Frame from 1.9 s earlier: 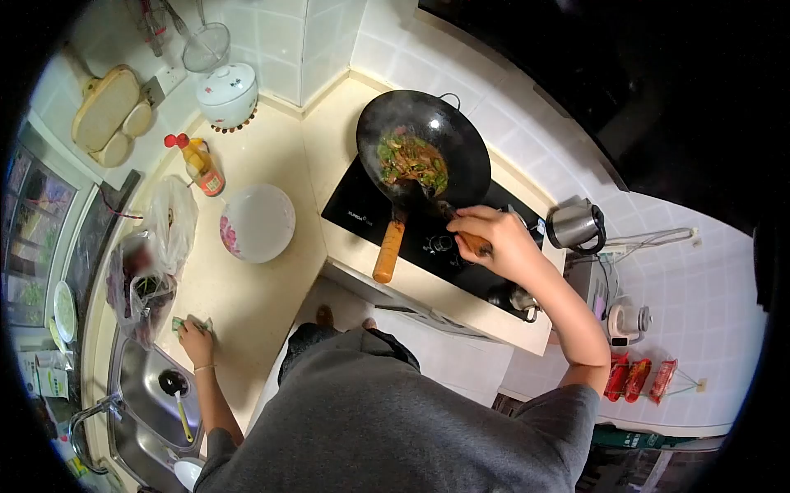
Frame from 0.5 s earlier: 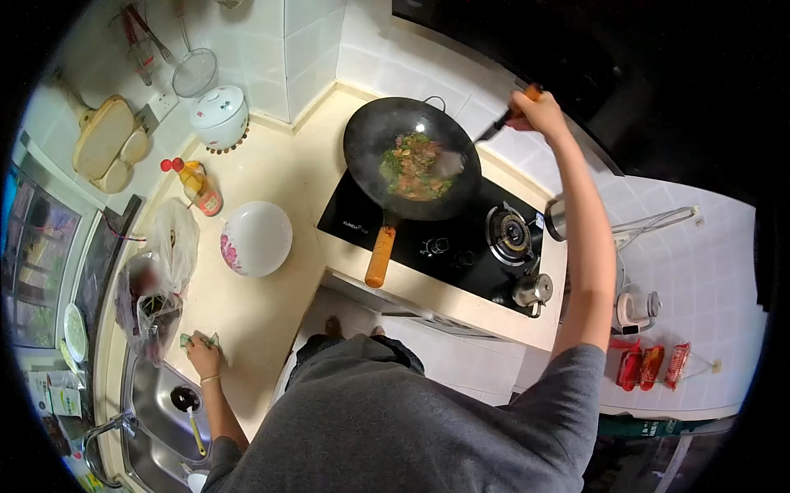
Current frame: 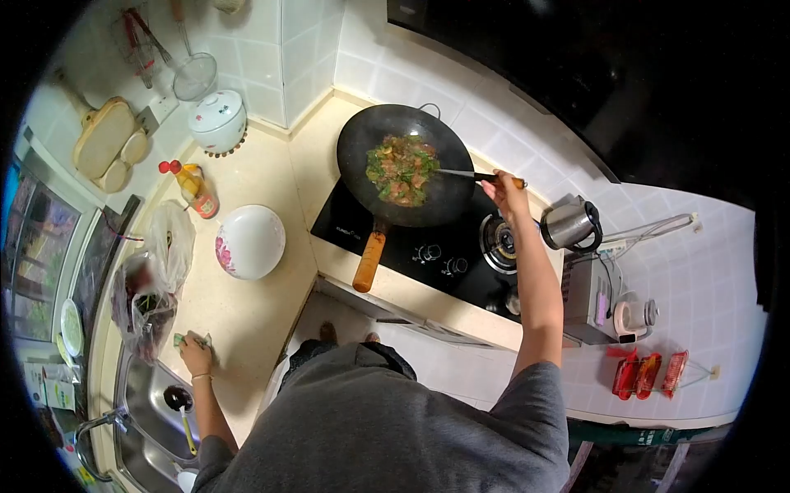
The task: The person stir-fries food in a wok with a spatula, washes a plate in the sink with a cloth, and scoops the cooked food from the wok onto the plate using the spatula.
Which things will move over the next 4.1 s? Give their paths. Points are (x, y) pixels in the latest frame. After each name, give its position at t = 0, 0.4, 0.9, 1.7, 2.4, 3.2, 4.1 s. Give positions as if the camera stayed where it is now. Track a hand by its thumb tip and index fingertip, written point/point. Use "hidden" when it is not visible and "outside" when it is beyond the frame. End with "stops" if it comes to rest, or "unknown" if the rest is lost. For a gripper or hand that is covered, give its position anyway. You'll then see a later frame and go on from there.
metal spatula with wooden handle: (475, 176) (422, 211) (420, 223) (409, 113) (420, 172) (438, 191) (445, 170)
right hand: (501, 171)/(495, 171) (439, 253)/(429, 237) (445, 262)/(432, 245) (409, 84)/(420, 96) (434, 187)/(427, 178) (450, 218)/(445, 205) (467, 188)/(461, 177)

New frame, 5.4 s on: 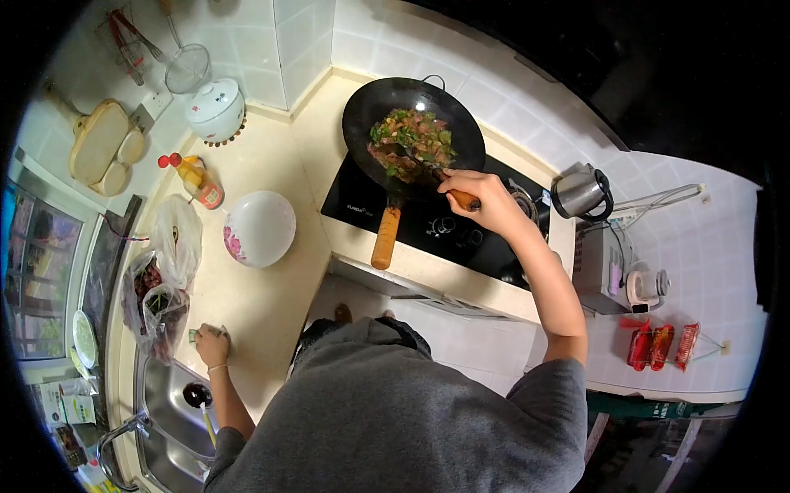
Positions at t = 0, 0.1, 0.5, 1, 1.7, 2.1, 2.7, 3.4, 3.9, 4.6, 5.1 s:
metal spatula with wooden handle: (438, 174) (440, 168) (427, 183) (427, 174) (445, 162) (450, 183) (460, 187) (504, 141) (419, 176) (416, 116) (419, 83)
right hand: (456, 196)/(451, 186) (456, 194)/(451, 184) (446, 214)/(436, 198) (446, 207)/(434, 195) (461, 205)/(449, 187) (464, 221)/(457, 208) (484, 229)/(470, 213) (526, 115)/(526, 126) (432, 199)/(429, 187) (405, 97)/(417, 96) (410, 53)/(427, 68)

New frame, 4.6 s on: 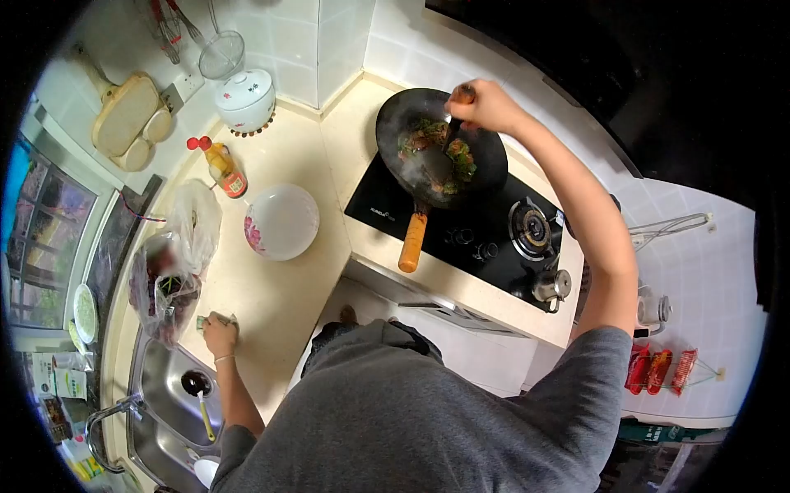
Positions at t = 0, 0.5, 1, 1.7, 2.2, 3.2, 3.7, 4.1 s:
metal spatula with wooden handle: (452, 128) (455, 97) (472, 99) (457, 188) (455, 187) (467, 193) (502, 119) (535, 158)
left hand: (228, 321)/(218, 317) (230, 318)/(218, 317) (230, 319)/(218, 318) (218, 320)/(218, 314) (241, 331)/(223, 316) (279, 277)/(278, 275) (265, 252)/(263, 249) (269, 248)/(270, 242)
right hand: (446, 109)/(456, 109) (452, 67)/(465, 83) (478, 87)/(482, 89) (464, 232)/(459, 203) (465, 227)/(477, 228) (476, 235)/(464, 219) (516, 122)/(513, 116) (556, 132)/(555, 140)

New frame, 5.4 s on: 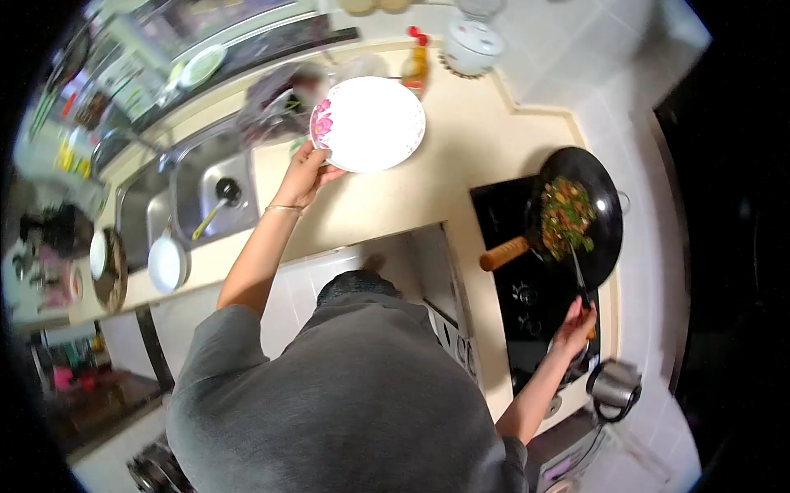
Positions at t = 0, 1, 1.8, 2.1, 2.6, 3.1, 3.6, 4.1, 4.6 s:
white plate with pink flowers: (368, 123) (217, 185) (194, 190) (186, 196) (169, 185) (161, 186) (157, 190) (146, 169) (289, 158)
green striped cloth: (298, 147) (298, 147) (295, 177) (229, 152) (189, 220) (165, 162) (188, 170) (252, 182) (265, 180)
left hand: (328, 151)/(331, 143) (214, 208)/(224, 204) (188, 216)/(195, 209) (176, 210)/(177, 204) (158, 196)/(161, 187) (144, 185)/(152, 178) (140, 187)/(149, 180) (126, 187)/(135, 177) (244, 151)/(268, 147)
right hand: (594, 310)/(590, 302) (505, 306)/(501, 298) (293, 176)/(302, 163) (234, 160)/(239, 149) (190, 218)/(184, 213) (170, 167)/(165, 163) (189, 173)/(188, 171) (249, 183)/(248, 171) (448, 281)/(455, 277)

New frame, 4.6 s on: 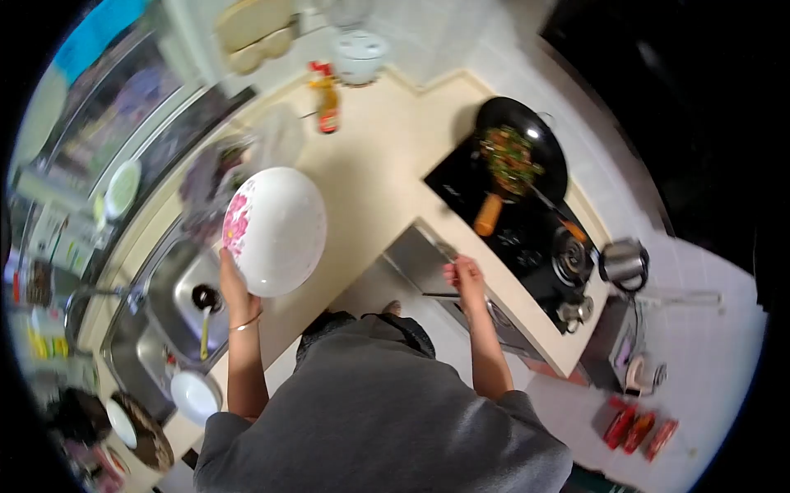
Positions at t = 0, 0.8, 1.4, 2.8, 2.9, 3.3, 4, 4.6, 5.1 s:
metal spatula with wooden handle: (549, 205) (547, 200) (540, 194) (503, 144) (507, 133) (507, 127) (596, 181) (546, 177) (554, 191)
white plate with pink flowers: (274, 232) (404, 178) (435, 155) (432, 155) (430, 155) (425, 146) (429, 133) (423, 152) (433, 162)
green striped cloth: (244, 268) (258, 256) stops
left hand: (223, 248)/(241, 233) (363, 179)/(369, 175) (401, 145)/(404, 147) (395, 150)/(398, 152) (393, 152)/(396, 154) (388, 145)/(395, 148) (383, 136)/(388, 137) (387, 149)/(392, 150) (397, 155)/(401, 158)
right hand: (454, 262)/(455, 256) (571, 209)/(562, 206) (571, 222)/(561, 215) (543, 132)/(534, 136) (539, 120)/(532, 124) (541, 152)/(535, 140) (625, 172)/(619, 174) (576, 192)/(567, 189) (590, 209)/(581, 205)

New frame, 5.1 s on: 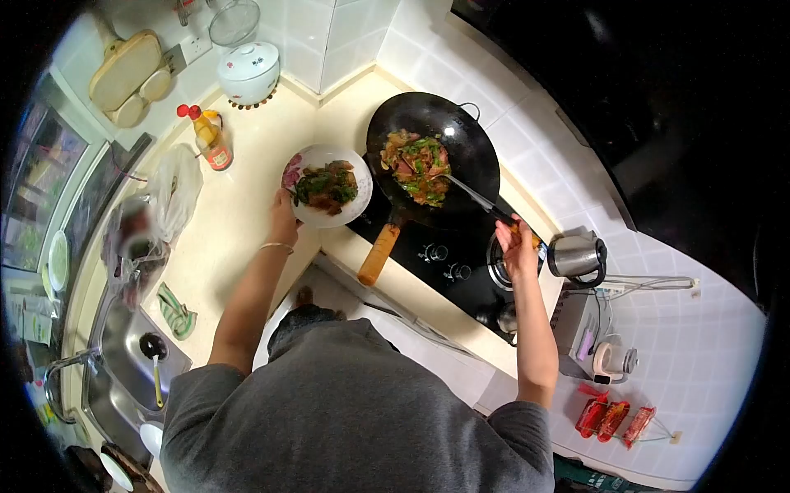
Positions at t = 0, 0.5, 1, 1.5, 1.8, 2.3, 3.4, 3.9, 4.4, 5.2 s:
metal spatula with wooden handle: (479, 200) (451, 191) (413, 169) (388, 154) (367, 185) (353, 217) (495, 194) (458, 197) (476, 202) (408, 167)
white plate with pink flowers: (327, 186) (333, 186) (329, 185) (328, 183) (326, 182) (321, 180) (316, 171) (321, 170) (331, 179) (322, 178)
left hand: (284, 188)/(292, 187) (290, 189)/(300, 187) (285, 191)/(294, 188) (285, 189)/(294, 187) (282, 187)/(289, 184) (278, 184)/(289, 181) (274, 177)/(280, 175) (278, 176)/(287, 174) (288, 182)/(297, 180) (281, 183)/(292, 180)
right hand: (524, 222)/(513, 216) (512, 203)/(496, 198) (470, 156)/(459, 157) (436, 170)/(427, 157) (414, 234)/(401, 214) (404, 262)/(389, 250) (536, 186)/(527, 188) (497, 219)/(487, 213) (526, 227)/(515, 221) (457, 157)/(447, 156)

